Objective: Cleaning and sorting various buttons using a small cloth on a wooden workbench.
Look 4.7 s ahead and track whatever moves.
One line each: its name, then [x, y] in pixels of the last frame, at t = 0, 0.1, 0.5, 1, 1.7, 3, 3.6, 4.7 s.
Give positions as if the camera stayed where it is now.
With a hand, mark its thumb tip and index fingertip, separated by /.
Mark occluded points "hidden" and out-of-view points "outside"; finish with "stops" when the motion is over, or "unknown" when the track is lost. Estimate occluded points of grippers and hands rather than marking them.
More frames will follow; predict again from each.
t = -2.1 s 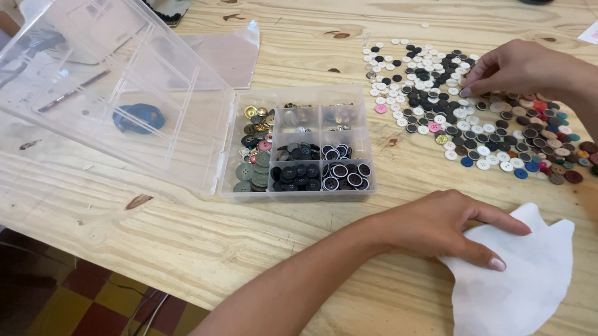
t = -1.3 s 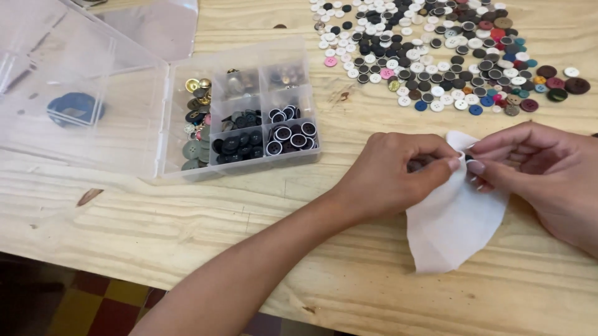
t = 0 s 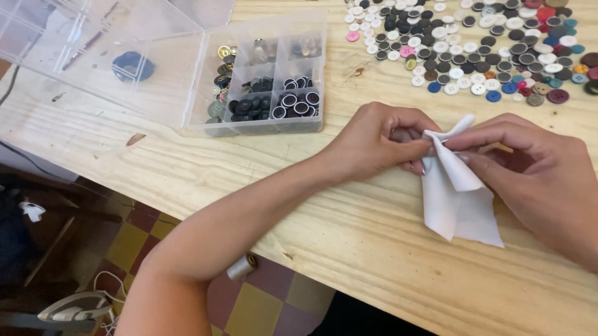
small white cloth: [457, 191] [460, 195] [457, 186] [446, 176] [459, 202] [443, 188] [442, 192] [429, 197]
black button: hidden hidden hidden hidden hidden hidden [444, 148] [468, 158]
left hand: [435, 148]/[444, 144] [440, 154]/[441, 151] [443, 148]/[432, 166] [429, 127]/[419, 146] [437, 159]/[440, 163] [422, 146]/[447, 142] [425, 153]/[441, 154] [432, 139]/[412, 144]
right hand: [465, 154]/[449, 144] [468, 158]/[450, 148] [481, 181]/[445, 145] [445, 200]/[447, 177] [455, 192]/[439, 150] [484, 179]/[453, 139] [491, 179]/[461, 153] [474, 163]/[476, 152]

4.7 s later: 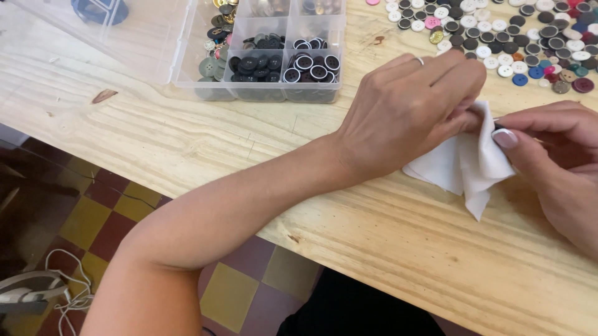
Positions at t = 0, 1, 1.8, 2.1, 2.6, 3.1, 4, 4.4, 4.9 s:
small white cloth: [467, 161] [465, 178] [477, 182] [481, 185] [483, 177] [489, 165] [484, 170] [496, 171] [491, 168]
left hand: [478, 97]/[460, 98] [499, 135]/[489, 135] [499, 142]/[490, 142] [497, 149]/[499, 142] [499, 140]/[499, 143] [496, 101]/[514, 126] [495, 127]/[506, 135] [505, 124]/[494, 144] [495, 116]/[487, 133]
right hand: [503, 133]/[507, 121] [506, 141]/[503, 118] [512, 132]/[501, 122] [513, 137]/[507, 133] [516, 133]/[506, 124] [524, 120]/[501, 113] [516, 138]/[514, 115] [513, 134]/[502, 111] [517, 150]/[505, 107]

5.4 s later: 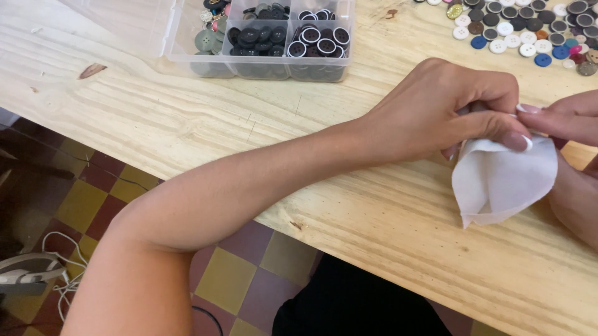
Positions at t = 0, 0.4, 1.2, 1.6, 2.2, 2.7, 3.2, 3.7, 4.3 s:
small white cloth: [503, 177] [517, 174] [477, 165] [488, 162] [477, 154] [473, 167] [470, 160] [485, 157] [472, 159]
black button: hidden hidden [499, 107] [497, 107] [494, 107] [491, 107] hidden hidden [484, 96]
left hand: [528, 142]/[492, 134] [522, 121]/[513, 137] [505, 122]/[485, 121] [515, 114]/[485, 128] [508, 105]/[485, 118] [513, 122]/[474, 120] [516, 113]/[472, 122] [523, 108]/[468, 120] [504, 115]/[467, 118]
right hand: [516, 134]/[522, 117] [517, 123]/[509, 105] [513, 127]/[516, 99] [514, 128]/[517, 92] [515, 130]/[510, 90] [510, 127]/[504, 101] [521, 127]/[508, 88] [514, 125]/[510, 82] [531, 120]/[510, 96]

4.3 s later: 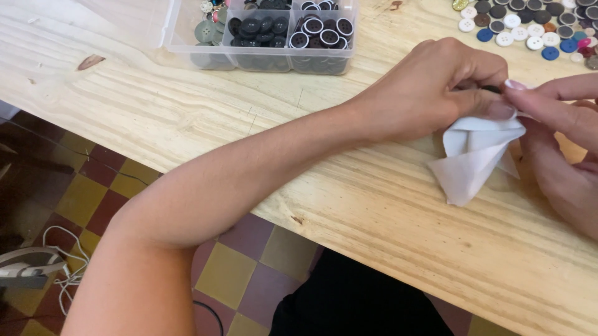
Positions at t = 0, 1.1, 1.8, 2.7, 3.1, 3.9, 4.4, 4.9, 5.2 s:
small white cloth: [477, 154] [484, 140] [494, 150] [458, 148] [452, 139] [473, 144] [468, 140] [452, 133] [443, 146]
black button: [491, 90] [560, 186] [533, 111] [515, 106] [513, 82] [524, 87] hidden hidden hidden
left hand: [512, 109]/[474, 112] [496, 117]/[490, 104] [528, 90]/[510, 115] [505, 106]/[508, 98] [511, 92]/[500, 91] [504, 104]/[519, 88] [522, 93]/[517, 91] [521, 80]/[499, 94] [517, 107]/[473, 94]
right hand: [538, 115]/[517, 90] [555, 103]/[545, 94] [529, 129]/[544, 106] [517, 125]/[524, 104] [522, 118]/[521, 91] [529, 122]/[524, 86] [519, 131]/[525, 85] [521, 124]/[525, 79] [515, 127]/[512, 83]

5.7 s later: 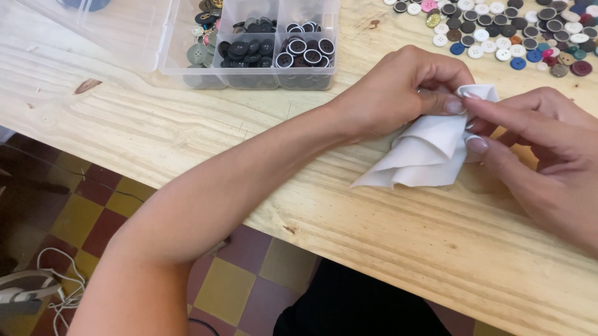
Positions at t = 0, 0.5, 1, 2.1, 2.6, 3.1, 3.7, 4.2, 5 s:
small white cloth: [425, 152] [426, 144] [433, 157] [430, 167] [431, 147] [432, 150] [444, 148] [421, 141] [421, 143]
left hand: [462, 109]/[472, 108] [460, 103]/[465, 100] [472, 107]/[461, 111] [483, 124]/[452, 115] [466, 100]/[469, 103] [465, 110]/[467, 102] [483, 104]/[480, 97] [477, 91]/[470, 89] [488, 90]/[445, 102]
right hand: [475, 140]/[471, 97] [477, 139]/[475, 93] [484, 141]/[471, 100] [483, 141]/[477, 98] [487, 143]/[482, 94] [486, 145]/[485, 93] [487, 148]/[491, 84] [477, 144]/[483, 82] [482, 143]/[484, 83]

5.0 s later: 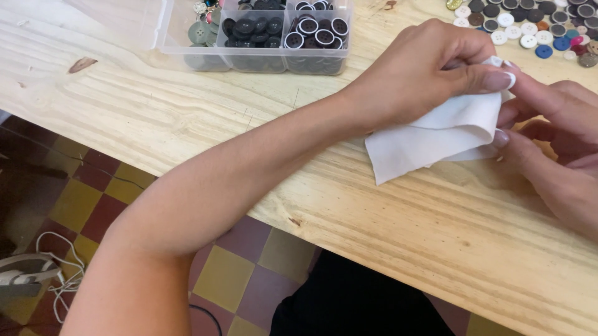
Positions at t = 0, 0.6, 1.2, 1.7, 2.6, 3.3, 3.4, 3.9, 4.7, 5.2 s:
small white cloth: [437, 133] [434, 131] [436, 131] [437, 137] [456, 163] [474, 153] [485, 162] [494, 162] [486, 163] [493, 174]
left hand: [516, 76]/[465, 89] [517, 80]/[469, 91] [504, 87]/[487, 89] [504, 91]/[478, 90] [520, 102]/[517, 120] [507, 111]/[517, 104] [515, 121]/[511, 115] [523, 119]/[505, 121] [503, 114]/[492, 120] [512, 123]/[483, 124]
right hand: [499, 135]/[506, 70] [497, 135]/[507, 68] [499, 137]/[505, 72] [499, 138]/[509, 73] [520, 115]/[535, 104] [531, 110]/[514, 108] [529, 115]/[514, 112] unknown

